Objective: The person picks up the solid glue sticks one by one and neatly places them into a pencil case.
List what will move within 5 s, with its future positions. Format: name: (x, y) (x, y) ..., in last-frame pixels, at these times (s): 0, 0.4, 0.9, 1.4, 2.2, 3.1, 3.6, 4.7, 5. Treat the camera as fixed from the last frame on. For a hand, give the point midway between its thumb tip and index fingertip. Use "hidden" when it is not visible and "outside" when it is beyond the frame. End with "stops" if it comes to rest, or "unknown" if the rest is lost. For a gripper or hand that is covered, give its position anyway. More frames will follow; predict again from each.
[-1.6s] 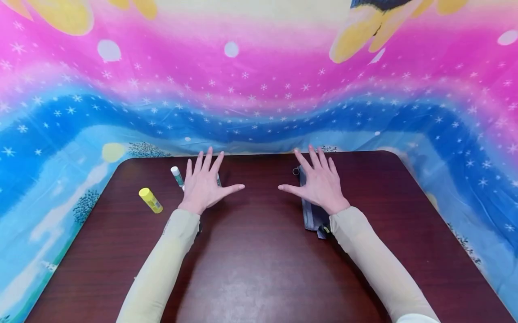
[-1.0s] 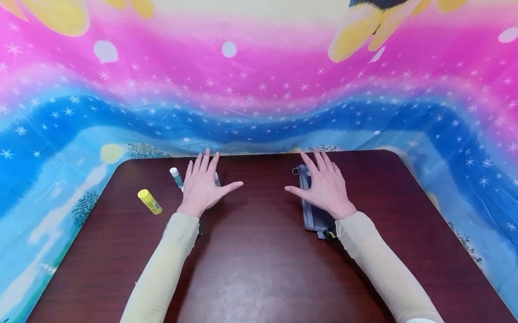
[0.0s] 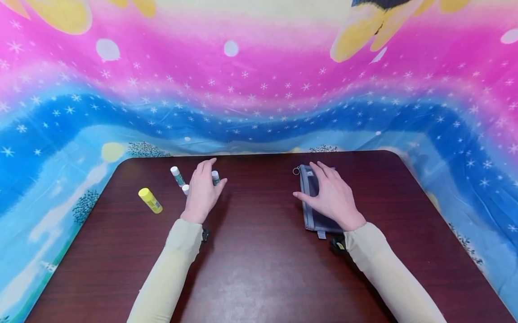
white and green glue stick: (216, 179) (216, 179) (221, 179) (225, 179) (226, 178) (233, 179) (237, 181) (243, 183) (246, 182)
gray mesh pencil case: (318, 200) (318, 200) (318, 200) (322, 197) (316, 191) (303, 188) (297, 187) (291, 187) (291, 187)
left hand: (222, 169) (219, 170) (223, 176) (227, 177) (230, 177) (238, 176) (241, 177) (246, 179) (248, 178)
right hand: (306, 178) (308, 187) (311, 202) (316, 206) (316, 197) (306, 193) (300, 192) (294, 191) (294, 191)

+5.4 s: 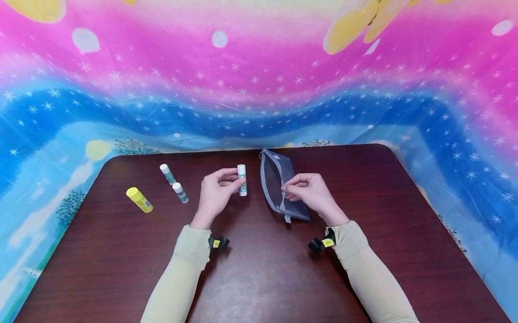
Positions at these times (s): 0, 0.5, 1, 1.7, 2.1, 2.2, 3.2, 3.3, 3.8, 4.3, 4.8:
white and green glue stick: (242, 179) (249, 176) (256, 176) (262, 175) (263, 174) (262, 174) hidden hidden hidden hidden hidden
left hand: (244, 175) (252, 170) (259, 170) (264, 170) (265, 170) (265, 170) (261, 170) (259, 171) (252, 168) (245, 165) (238, 164)

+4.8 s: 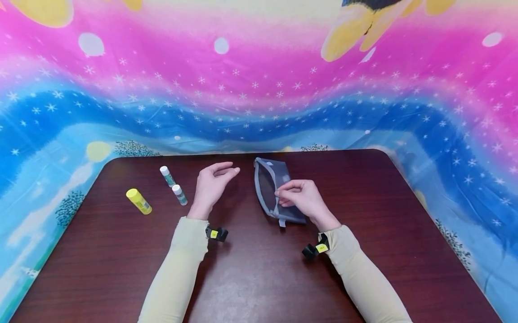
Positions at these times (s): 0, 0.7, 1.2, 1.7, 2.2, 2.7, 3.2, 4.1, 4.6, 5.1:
left hand: (237, 166) (223, 163) (210, 164) (192, 164) (181, 168) (175, 174) (178, 182) (181, 194) stops

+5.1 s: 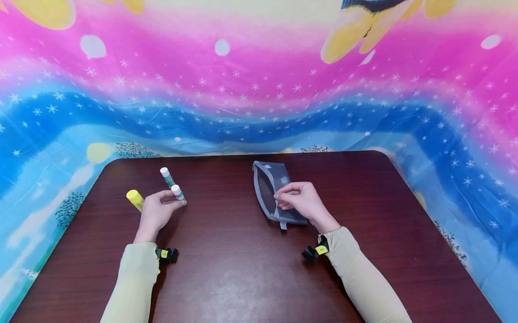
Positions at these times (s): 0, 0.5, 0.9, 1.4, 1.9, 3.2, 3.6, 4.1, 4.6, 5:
white and green glue stick: (179, 195) (179, 194) (178, 192) (178, 192) (180, 191) (189, 187) (194, 186) (202, 184) (218, 181) (228, 182)
left hand: (182, 198) (182, 197) (181, 196) (180, 195) (182, 194) (191, 190) (195, 189) (204, 188) (220, 185) (229, 185)

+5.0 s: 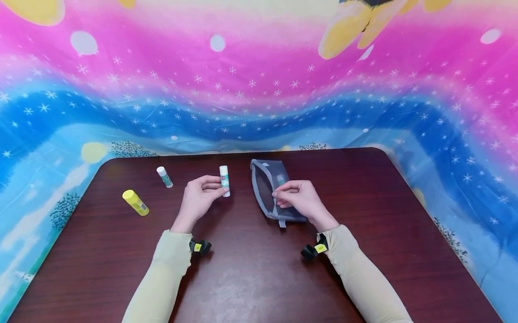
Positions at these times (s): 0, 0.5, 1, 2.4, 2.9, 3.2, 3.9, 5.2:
white and green glue stick: (225, 181) (233, 181) (241, 181) (255, 184) hidden hidden hidden hidden
left hand: (227, 184) (236, 184) (244, 185) (258, 187) (260, 187) (256, 187) (245, 179) (199, 160)

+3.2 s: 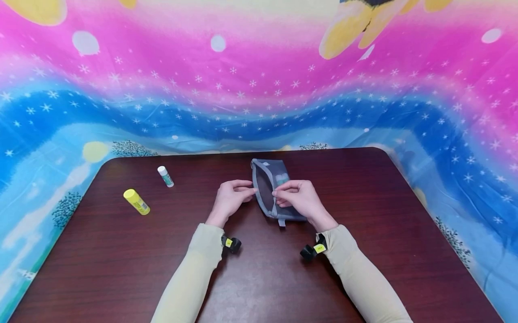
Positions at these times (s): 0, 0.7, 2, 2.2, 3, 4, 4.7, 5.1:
left hand: (257, 186) (246, 179) (200, 160) (193, 159) (169, 159) (164, 168) (166, 173) (168, 176)

